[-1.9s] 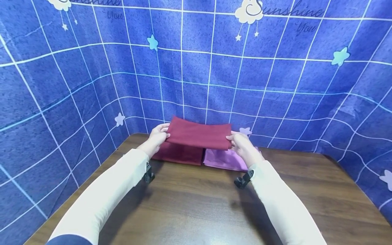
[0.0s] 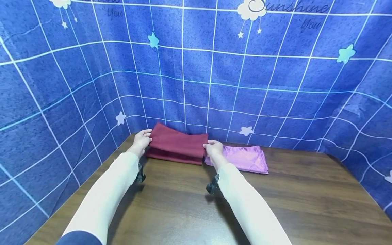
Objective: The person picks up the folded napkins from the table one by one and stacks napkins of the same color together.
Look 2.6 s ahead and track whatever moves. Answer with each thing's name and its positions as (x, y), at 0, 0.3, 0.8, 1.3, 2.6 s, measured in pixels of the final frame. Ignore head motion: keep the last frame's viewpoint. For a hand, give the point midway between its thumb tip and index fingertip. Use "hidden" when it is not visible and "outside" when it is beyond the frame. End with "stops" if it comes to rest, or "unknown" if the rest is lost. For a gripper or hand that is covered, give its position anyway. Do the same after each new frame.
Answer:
left hand: (147, 136) (147, 138) (147, 143) stops

